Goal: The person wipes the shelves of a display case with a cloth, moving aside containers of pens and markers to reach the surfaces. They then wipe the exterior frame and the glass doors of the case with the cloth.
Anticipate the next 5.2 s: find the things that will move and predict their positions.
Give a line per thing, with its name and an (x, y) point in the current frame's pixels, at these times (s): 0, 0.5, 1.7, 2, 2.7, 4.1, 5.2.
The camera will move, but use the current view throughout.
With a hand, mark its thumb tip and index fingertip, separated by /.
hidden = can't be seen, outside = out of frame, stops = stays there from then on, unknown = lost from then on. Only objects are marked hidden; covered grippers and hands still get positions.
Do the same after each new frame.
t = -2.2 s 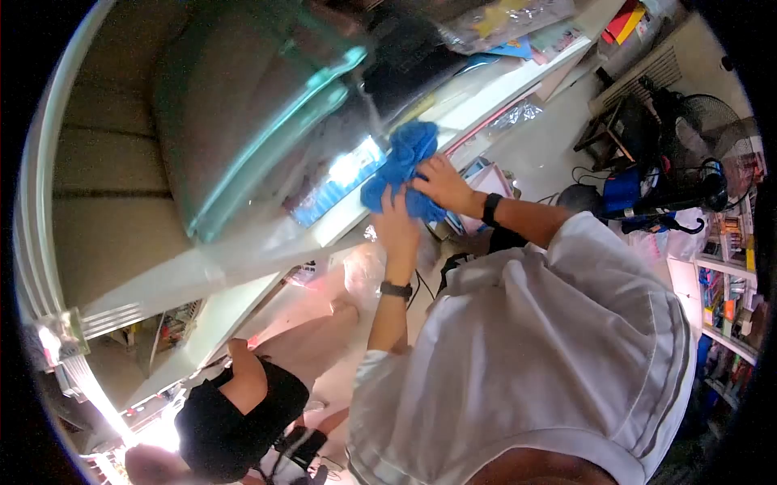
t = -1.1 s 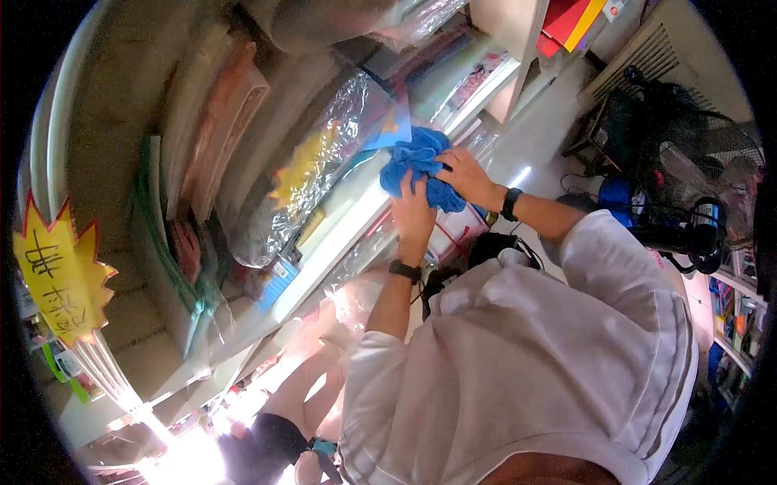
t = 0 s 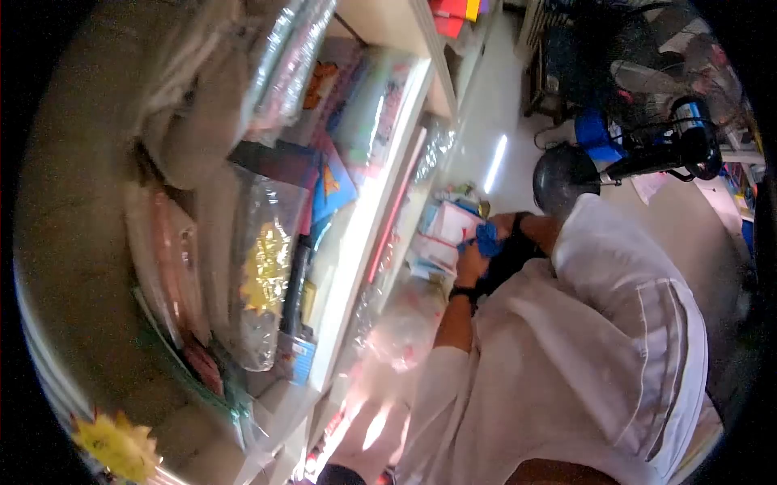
blue cleaning cloth: (486, 238) (472, 161) outside outside hidden (336, 296) (361, 221)
left hand: (493, 259)/(487, 249) (462, 173)/(445, 149) outside outside unknown
right hand: (496, 248)/(492, 244) (481, 177)/(468, 154) outside outside unknown

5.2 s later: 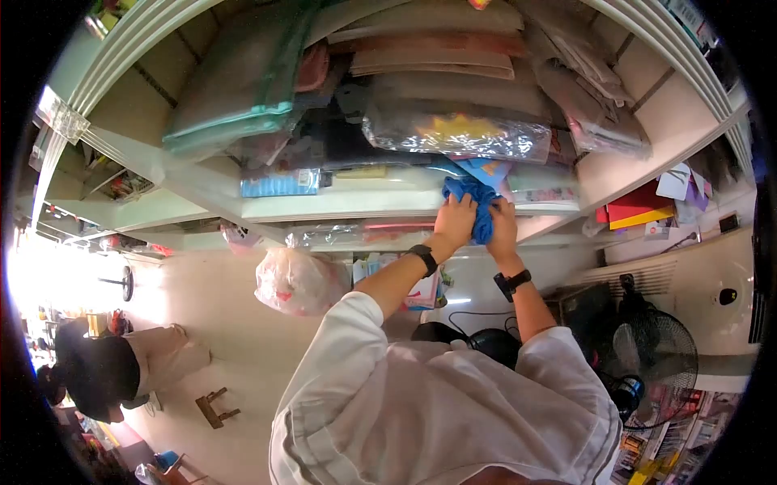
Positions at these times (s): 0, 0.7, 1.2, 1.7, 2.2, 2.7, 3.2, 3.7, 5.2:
blue cleaning cloth: (476, 201) (311, 215) (290, 216) (305, 295) (168, 210) (181, 204) (175, 218) (176, 201) (160, 209)
left hand: (467, 228)/(470, 209) (304, 232)/(302, 218) (287, 238)/(283, 224) (291, 296)/(294, 284) (165, 224)/(156, 202) (180, 226)/(177, 205) (173, 235)/(171, 219) (169, 222)/(169, 203) (159, 219)/(158, 210)
right hand: (484, 221)/(486, 208) (319, 223)/(315, 209) (300, 230)/(298, 218) (303, 294)/(302, 282) (181, 225)/(179, 210) (188, 220)/(181, 200) (182, 231)/(175, 215) (186, 217)/(178, 196) (161, 222)/(157, 207)

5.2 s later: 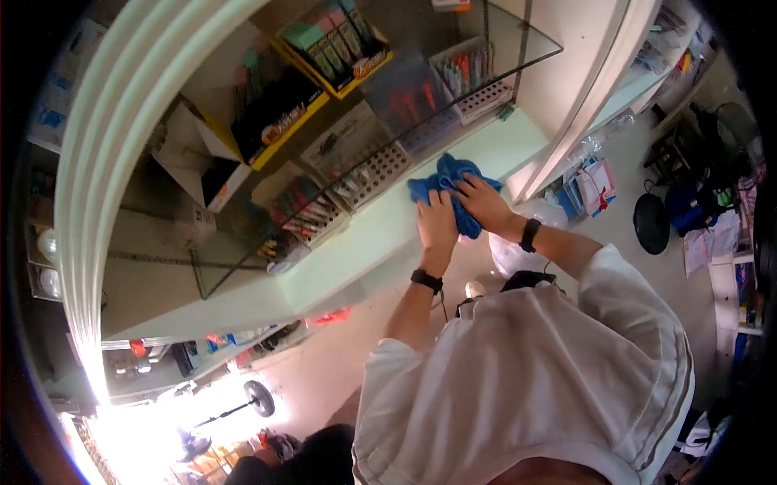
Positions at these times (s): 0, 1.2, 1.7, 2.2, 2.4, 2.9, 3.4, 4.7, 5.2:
blue cleaning cloth: (453, 189) (447, 104) (370, 138) (419, 125) (412, 111) (514, 59) (539, 112) (474, 188) (412, 216)
left hand: (445, 211)/(443, 197) (441, 138)/(429, 99) (360, 131)/(337, 119) (410, 143)/(392, 122) (403, 104)/(380, 90) (513, 48)/(497, 32) (531, 141)/(537, 106) (475, 205)/(464, 188) (412, 233)/(392, 217)
right hand: (468, 205)/(450, 187) (466, 120)/(454, 88) (375, 136)/(371, 121) (438, 131)/(420, 112) (416, 116)/(401, 100) (530, 56)/(518, 35) (554, 140)/(551, 106) (487, 202)/(479, 184) (423, 221)/(412, 214)

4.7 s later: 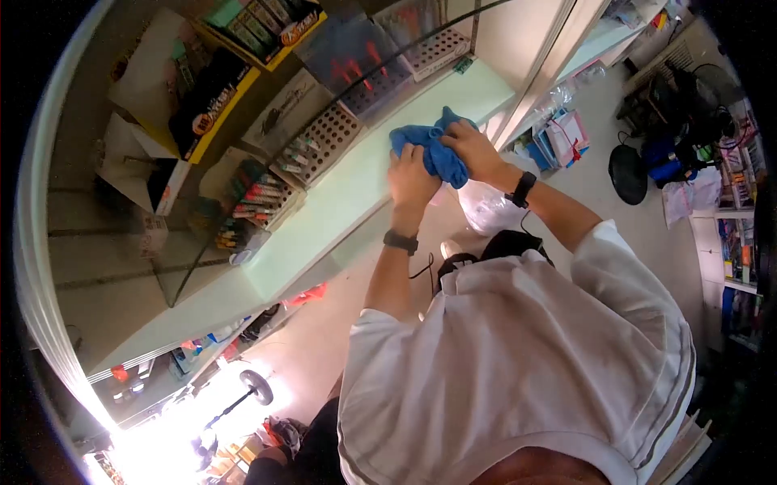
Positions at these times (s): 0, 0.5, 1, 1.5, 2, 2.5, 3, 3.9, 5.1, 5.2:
blue cleaning cloth: (433, 147) (369, 184) (430, 149) (525, 258) (492, 262) (400, 225) (392, 217) (394, 230) (371, 245) (367, 248)
left hand: (436, 165)/(422, 148) (371, 202)/(348, 188) (431, 166)/(413, 153) (520, 260)/(515, 257) (490, 262)/(486, 261) (399, 235)/(393, 226) (390, 221)/(385, 213) (395, 236)/(390, 229) (372, 249)/(367, 245) (367, 251)/(362, 247)
right hand: (449, 161)/(439, 142) (381, 188)/(368, 182) (443, 158)/(431, 143) (525, 262)/(523, 258) (494, 264)/(492, 259) (411, 227)/(404, 224) (399, 213)/(396, 212) (402, 227)/(400, 226) (379, 243)/(378, 241) (375, 246)/(373, 244)

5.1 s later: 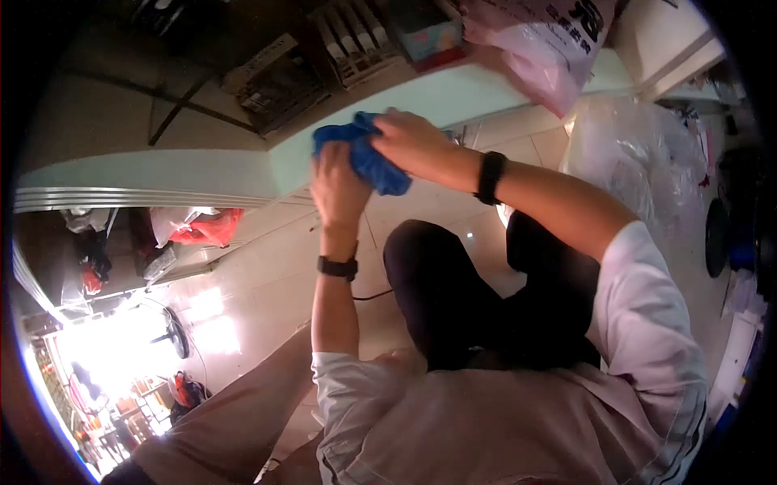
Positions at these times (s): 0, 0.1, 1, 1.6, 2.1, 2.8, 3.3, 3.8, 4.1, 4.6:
blue cleaning cloth: (364, 150) (348, 155) (449, 119) (335, 162) (394, 137) (474, 105) (373, 151) (449, 162) (500, 143) (476, 166)
left hand: (361, 163)/(352, 145) (348, 166)/(338, 147) (432, 129)/(439, 114) (335, 174)/(327, 160) (384, 146)/(384, 129) (459, 116)/(465, 102) (376, 157)/(365, 147) (449, 170)/(441, 155) (494, 144)/(501, 130) (470, 168)/(476, 150)
right hand: (386, 151)/(384, 145) (373, 155)/(370, 149) (476, 115)/(458, 101) (349, 165)/(335, 158) (417, 144)/(411, 136) (496, 112)/(479, 91) (391, 154)/(376, 146) (466, 162)/(452, 153) (510, 130)/(510, 122) (476, 160)/(476, 150)

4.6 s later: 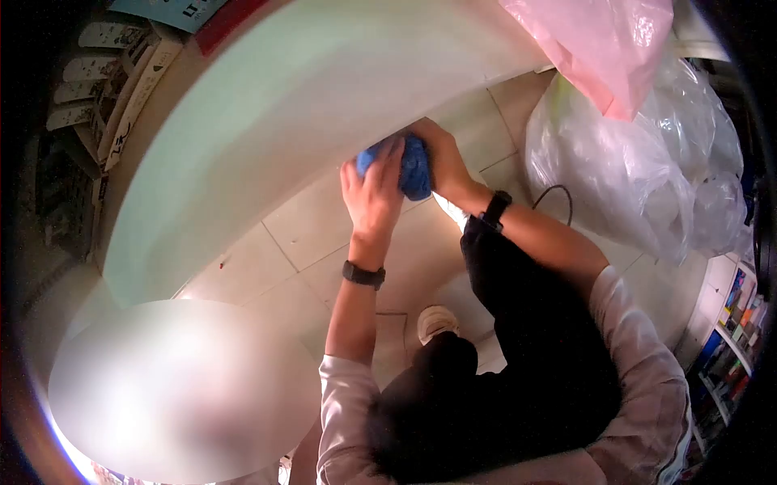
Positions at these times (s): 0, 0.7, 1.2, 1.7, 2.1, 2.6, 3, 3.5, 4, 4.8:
blue cleaning cloth: (401, 164) (480, 108) (535, 89) (414, 132) (275, 222) (296, 188) (215, 255) (346, 157) (296, 168) (139, 279)
left hand: (391, 168)/(396, 140) (478, 117)/(496, 90) (540, 102)/(560, 71) (410, 155)/(411, 129) (275, 219)/(254, 219) (309, 203)/(270, 201) (203, 257)/(196, 266) (361, 188)/(302, 175) (253, 233)/(189, 204) (174, 277)/(121, 276)
right hand: (399, 150)/(397, 132) (502, 82)/(481, 68) (562, 68)/(539, 47) (431, 102)/(419, 109) (282, 238)/(281, 197) (299, 179)/(296, 180) (228, 268)/(236, 254) (379, 158)/(367, 129) (346, 136)/(356, 27) (145, 328)/(140, 322)

